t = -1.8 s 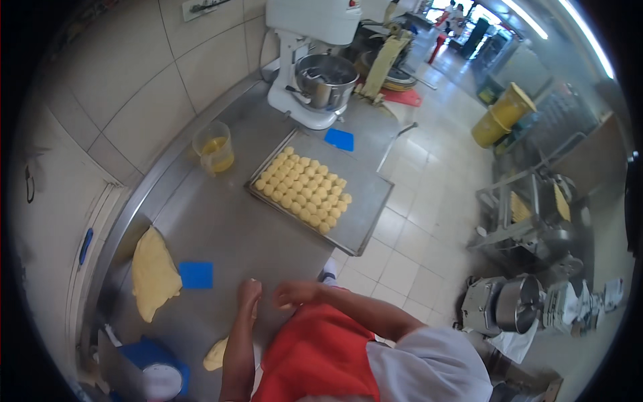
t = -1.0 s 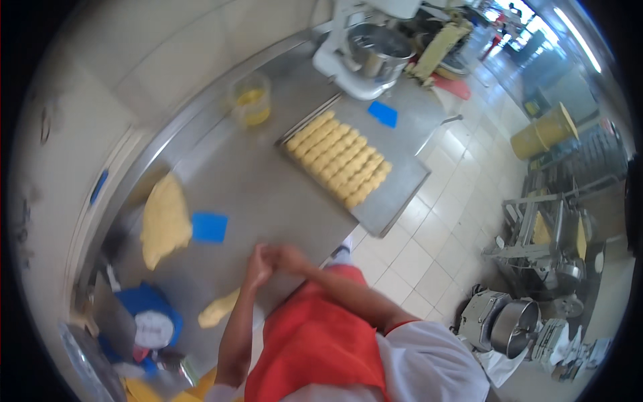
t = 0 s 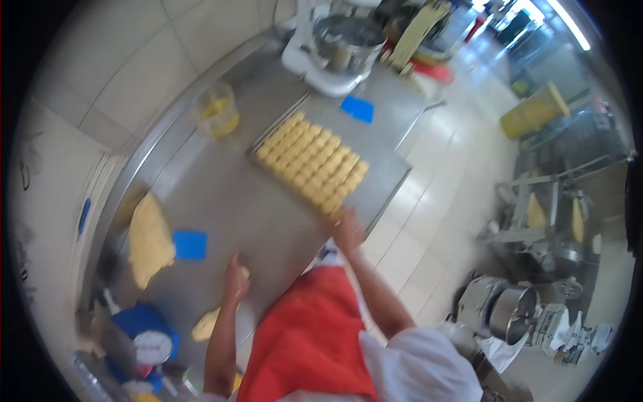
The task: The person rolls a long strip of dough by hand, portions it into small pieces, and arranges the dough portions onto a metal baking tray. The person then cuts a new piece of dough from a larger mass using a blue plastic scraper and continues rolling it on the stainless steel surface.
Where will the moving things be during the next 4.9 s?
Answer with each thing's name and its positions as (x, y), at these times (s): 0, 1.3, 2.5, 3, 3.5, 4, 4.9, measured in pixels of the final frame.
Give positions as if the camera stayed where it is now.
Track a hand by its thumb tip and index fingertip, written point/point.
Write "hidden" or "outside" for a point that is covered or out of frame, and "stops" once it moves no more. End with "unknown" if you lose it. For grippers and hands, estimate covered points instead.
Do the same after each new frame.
long dough strip: (209, 323) (211, 324) (215, 310) (218, 314) (214, 318) (220, 311) (240, 300)
left hand: (245, 275)/(239, 254) (244, 285)/(238, 270) (252, 273)/(248, 272) (242, 294)/(240, 284) (245, 290)/(234, 274) (249, 283)/(246, 284) (289, 253)/(276, 226)
right hand: (323, 223)/(332, 218) (346, 204)/(354, 199) (248, 267)/(248, 268) (358, 196)/(362, 192) (238, 283)/(238, 281) (238, 288)/(240, 284) (300, 244)/(296, 240)

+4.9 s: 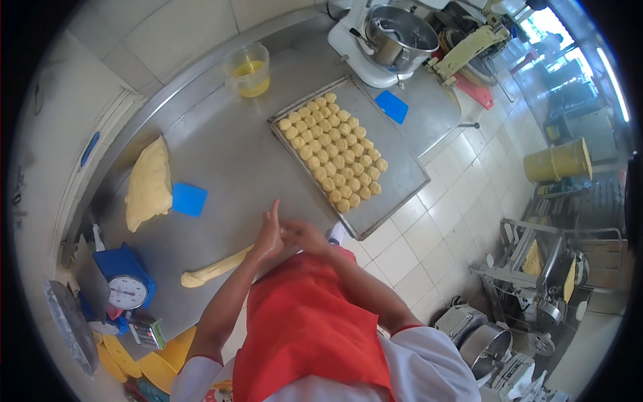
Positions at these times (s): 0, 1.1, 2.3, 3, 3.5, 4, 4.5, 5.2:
long dough strip: (221, 267) (254, 253) (231, 260) (244, 255) (239, 260) (239, 259) (256, 252) (237, 259)
small dough piece: hidden hidden hidden hidden (316, 260) (345, 217) stops
left hand: (282, 233)/(276, 202) (326, 223)/(314, 208) (299, 209)/(298, 203) (307, 232)/(305, 216) (296, 215)/(291, 215) (291, 229)/(291, 199) (306, 227)/(304, 229) (281, 230)/(282, 204)
right hand: (296, 227)/(293, 222) (389, 183)/(392, 184) (354, 216)/(349, 213) (308, 217)/(306, 212) (311, 255)/(311, 257) (336, 223)/(350, 212) (298, 211)/(306, 217) (360, 208)/(371, 202)

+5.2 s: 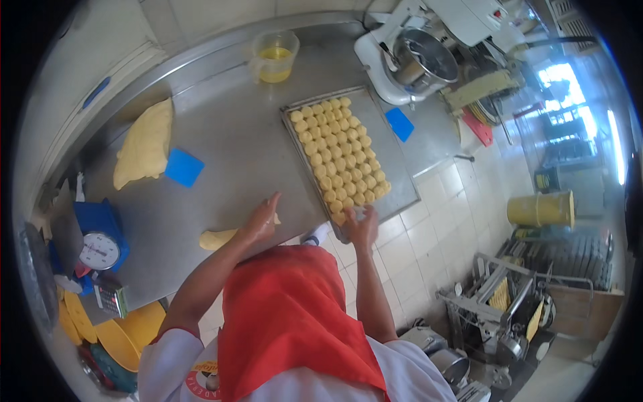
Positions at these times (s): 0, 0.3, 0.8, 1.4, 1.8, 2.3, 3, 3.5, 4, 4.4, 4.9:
long dough strip: (221, 238) (230, 236) (226, 238) (223, 238) (227, 235) (228, 237) (251, 230) (253, 229) (248, 226) (238, 232) (250, 229)
small dough piece: hidden hidden (302, 247) (375, 217) (363, 212) stops
small dough piece: hidden hidden hidden hidden hidden hidden hidden hidden (367, 234) (380, 207) (384, 204)
left hand: (271, 218)/(278, 193) (280, 226)/(281, 209) (273, 214)/(269, 214) (264, 223)/(267, 214) (271, 226)/(275, 204) (271, 224)/(270, 224) (298, 219)/(304, 206) (297, 228)/(294, 221) (296, 214)/(293, 208) (277, 218)/(282, 196) (291, 224)/(287, 221)
right hand: (352, 213)/(363, 209) (282, 213)/(278, 209) (304, 237)/(300, 239) (379, 212)/(377, 211) (319, 220)/(325, 206) (266, 207)/(272, 211) (375, 206)/(380, 207) (305, 209)/(303, 209) (373, 223)/(366, 220) (373, 202)/(385, 200) (290, 203)/(292, 204)

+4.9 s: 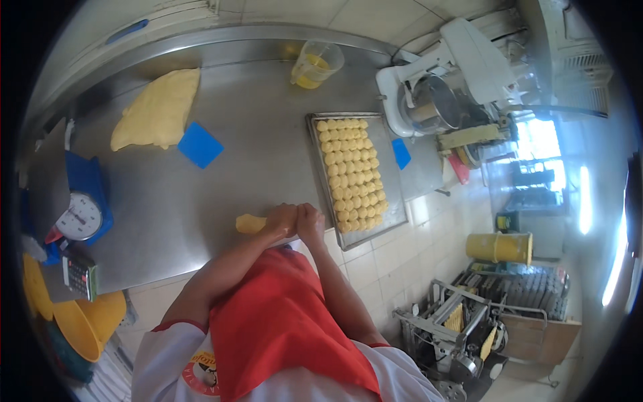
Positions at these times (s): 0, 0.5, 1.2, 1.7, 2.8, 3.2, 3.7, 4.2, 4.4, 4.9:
long dough strip: (254, 224) (243, 220) (260, 216) (264, 152) (260, 183) (258, 186) (252, 186) (258, 184) (262, 187) (247, 189)
small dough piece: hidden (387, 228) (386, 214) hidden hidden hidden hidden hidden hidden hidden
left hand: (295, 225)/(291, 222) (281, 221)/(278, 206) (250, 230)/(247, 208) (264, 133)/(255, 117) (314, 187)/(311, 182) (306, 180)/(301, 178) (285, 179)/(287, 156) (299, 187)/(298, 182) (305, 186)/(300, 184) (282, 181)/(283, 167)
right hand: (301, 205)/(300, 206) (385, 228)/(382, 224) (274, 221)/(272, 203) (270, 134)/(277, 118) (313, 170)/(314, 168) (316, 191)/(313, 192) (376, 124)/(384, 126) (304, 169)/(302, 166) (310, 169)/(310, 173) (400, 125)/(403, 123)

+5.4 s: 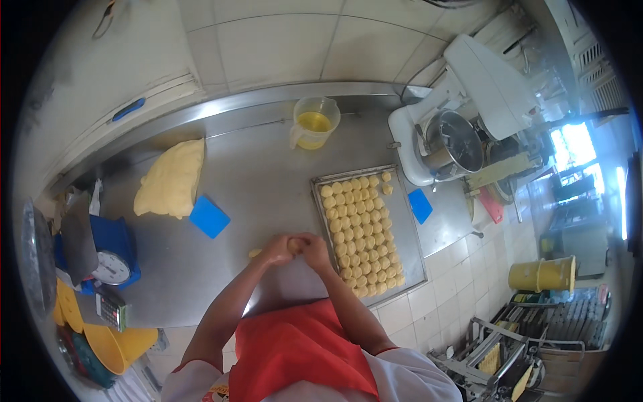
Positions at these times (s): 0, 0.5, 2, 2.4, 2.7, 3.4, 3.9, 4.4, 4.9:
long dough strip: (258, 252) (262, 252) (293, 240) (297, 249) (296, 247) (293, 242) (288, 248) (300, 249) (305, 250)
small dough piece: hidden (306, 280) (395, 198) stops
small dough piece: hidden hidden (418, 226) (394, 208) stops
small dough piece: hidden hidden hidden hidden hidden (424, 222) (414, 222) (403, 221) (403, 221)
left hand: (295, 253)/(296, 238) (300, 248)/(297, 246) (293, 248)/(294, 232) (293, 254)/(295, 225) (303, 257)/(300, 253) (291, 252)/(289, 241) (289, 253)/(285, 236) (298, 258)/(297, 233) (319, 278)/(318, 274)
right hand: (300, 239)/(300, 236) (312, 261)/(310, 260) (415, 228)/(419, 223) (328, 237)/(334, 227) (302, 244)/(304, 243) (414, 225)/(422, 222) (396, 208)/(402, 206) (322, 243)/(325, 235) (322, 267)/(324, 268)

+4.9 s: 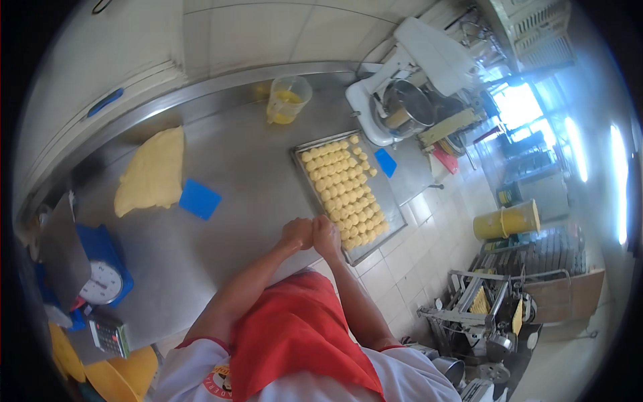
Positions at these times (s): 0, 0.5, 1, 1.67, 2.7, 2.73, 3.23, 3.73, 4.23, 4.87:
long dough strip: (290, 214) (294, 214) (313, 215) (295, 215) hidden hidden (264, 231) hidden hidden hidden
blue plastic scraper: (200, 199) (200, 199) (200, 199) (200, 199) (200, 199) (200, 199) (200, 199) (190, 205) (160, 174) (129, 222)
large dough mass: (152, 173) (152, 173) (152, 173) (152, 173) (152, 173) (152, 173) (152, 173) (152, 173) (140, 178) (137, 177)
small dough piece: hidden (398, 177) (376, 177) (376, 177) (376, 177) (376, 177) hidden hidden hidden hidden
small dough piece: hidden hidden hidden (400, 192) (375, 183) (375, 183) hidden hidden hidden hidden
left hand: (311, 235)/(308, 232) (295, 222)/(294, 205) (312, 224)/(308, 214) (295, 226)/(290, 216) (311, 235)/(305, 234) (307, 235)/(300, 234) (267, 229)/(262, 231) (157, 204)/(156, 202) (127, 198)/(116, 207) (145, 226)/(137, 228)
right hand: (313, 220)/(314, 223) (388, 180)/(394, 179) (321, 205)/(318, 204) (409, 193)/(404, 191) (320, 233)/(317, 234) (317, 238)/(311, 240) (381, 190)/(398, 184) (198, 210)/(194, 190) (153, 176)/(157, 173) (125, 215)/(126, 213)

